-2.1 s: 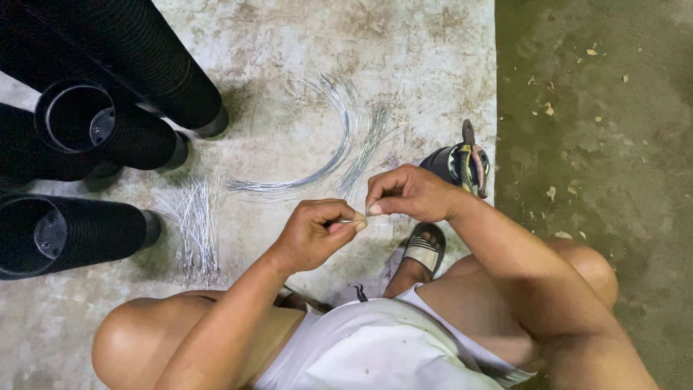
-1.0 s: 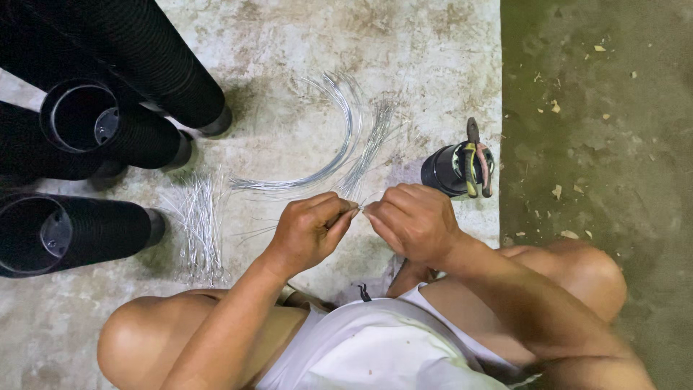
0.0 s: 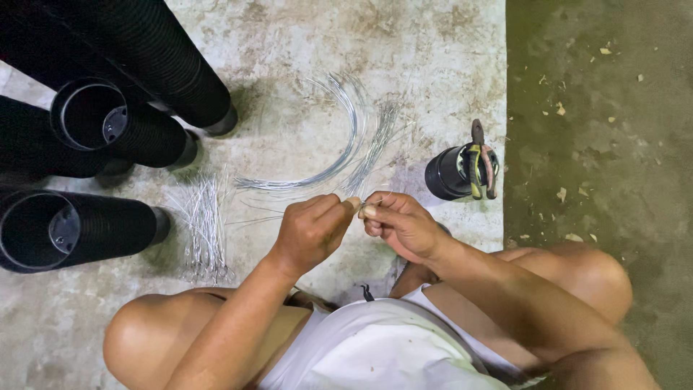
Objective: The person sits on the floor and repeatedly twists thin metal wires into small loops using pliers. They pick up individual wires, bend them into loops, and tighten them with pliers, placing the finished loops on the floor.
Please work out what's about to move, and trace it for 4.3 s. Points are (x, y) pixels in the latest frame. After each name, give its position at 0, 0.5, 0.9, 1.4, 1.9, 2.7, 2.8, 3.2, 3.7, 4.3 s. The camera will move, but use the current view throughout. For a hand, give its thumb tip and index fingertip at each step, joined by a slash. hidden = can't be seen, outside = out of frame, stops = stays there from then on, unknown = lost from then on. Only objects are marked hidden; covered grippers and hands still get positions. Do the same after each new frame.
twisted long silver wire strands: (358, 207) (358, 210) (355, 209) (365, 218) (364, 215) (360, 220) (362, 223) (366, 235) stops
left hand: (349, 211)/(353, 206) (350, 214)/(352, 210) (350, 216)/(352, 209) (361, 224)/(356, 221) (357, 222)/(347, 223) (352, 229)/(351, 224) (353, 230)/(350, 227) (353, 244)/(354, 241) (349, 249)/(359, 240) (356, 237)/(356, 233)
right hand: (371, 208)/(366, 213) (372, 213)/(366, 219) (382, 228)/(380, 201) (378, 217)/(382, 219) (378, 209)/(373, 211) (370, 227)/(369, 216) (371, 230)/(371, 219) (375, 242)/(374, 235) (376, 245)/(378, 246) (374, 239)/(376, 232)

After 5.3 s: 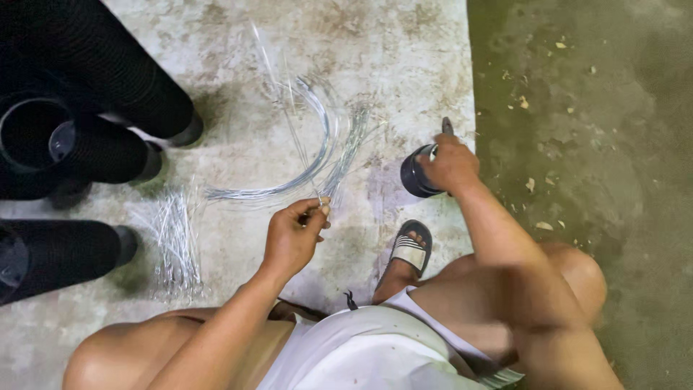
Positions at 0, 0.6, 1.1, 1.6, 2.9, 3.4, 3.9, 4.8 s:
pliers with yellow and pink handles: (447, 135) (448, 145) (340, 206) (328, 218) (329, 221) stops
twisted long silver wire strands: (301, 152) (294, 124) (306, 124) (317, 130) (317, 126) (313, 119) (307, 119) (319, 132)
left hand: (326, 210)/(329, 203) (294, 205)/(290, 196) (282, 204)/(282, 199) (285, 207)/(284, 206) (289, 201)/(296, 205) stops
right hand: (418, 158)/(437, 132) (450, 158)/(472, 148) (359, 225)/(351, 214) (346, 234)/(348, 226) (345, 237)/(344, 228) (347, 235)/(342, 217) (345, 238)/(327, 219) (346, 237)/(338, 223)

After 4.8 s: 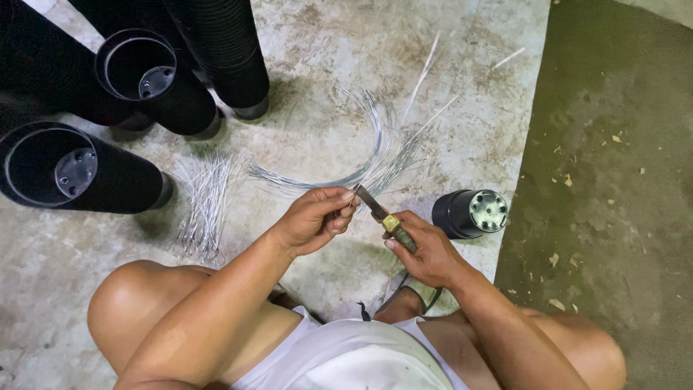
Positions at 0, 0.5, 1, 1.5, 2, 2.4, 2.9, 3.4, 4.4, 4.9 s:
left hand: (348, 195)/(357, 202) (347, 194)/(346, 179) (348, 193)/(346, 184) (347, 192)/(348, 194) (353, 192)/(359, 195) (352, 192)/(359, 196) (346, 192)/(354, 201) (345, 191)/(354, 202) (349, 193)/(359, 202) (350, 196)/(359, 207)
right hand: (389, 243)/(384, 228) (385, 240)/(387, 233) (381, 247)/(374, 237) (383, 244)/(375, 220) (387, 250)/(376, 243) (386, 249)/(375, 223) (385, 247)/(386, 237) (383, 251)/(375, 226) (393, 242)/(381, 219) (392, 248)/(389, 236)

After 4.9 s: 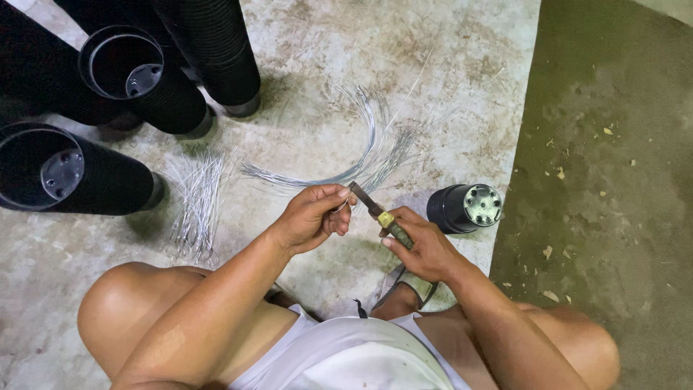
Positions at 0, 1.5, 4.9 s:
pliers with yellow and pink handles: (384, 219) (487, 186) (491, 194)
twisted long silver wire strands: (388, 132) (366, 161) (409, 175)
right hand: (386, 242)/(382, 230) (472, 197)/(491, 193) (437, 159)/(423, 164)

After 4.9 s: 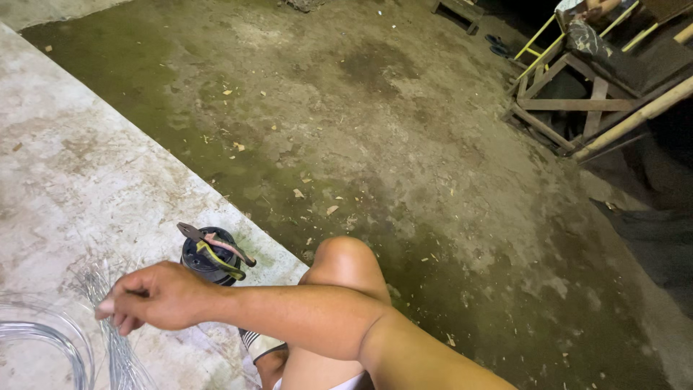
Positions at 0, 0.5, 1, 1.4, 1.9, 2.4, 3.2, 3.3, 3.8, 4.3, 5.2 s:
thin curved silver wire: hidden hidden hidden hidden hidden hidden outside outside (43, 376) (112, 307) outside
right hand: (108, 308)/(109, 321) (103, 315)/(103, 328) (109, 354)/(103, 310) (154, 362)/(138, 340) (146, 389)/(126, 372) (144, 355)/(123, 334) (150, 332)/(129, 312) (151, 332)/(131, 312) (139, 311)/(138, 279) (172, 219)/(159, 206) (162, 240)/(154, 222)

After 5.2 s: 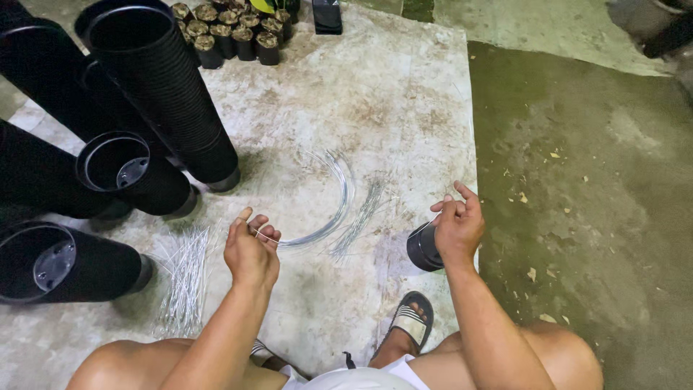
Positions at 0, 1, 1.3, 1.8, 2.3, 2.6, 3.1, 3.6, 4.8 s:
thin curved silver wire: (352, 256) (317, 284) (317, 304) (320, 329) (339, 234) (355, 242) (358, 244) (357, 245) (328, 248)
left hand: (246, 221)/(252, 210) (249, 211)/(263, 204) (269, 211)/(280, 200) (293, 213)/(302, 208) (335, 235)/(337, 229) (353, 249)/(355, 241) (354, 249)/(357, 244) (352, 251)/(356, 249) (318, 232)/(327, 232)
right hand: (447, 198)/(453, 185) (377, 242)/(373, 219) (357, 268)/(348, 245) (335, 307)/(318, 308) (349, 261)/(348, 244) (363, 245)/(361, 239) (364, 245)/(367, 233) (361, 244)/(365, 237) (331, 263)/(331, 259)

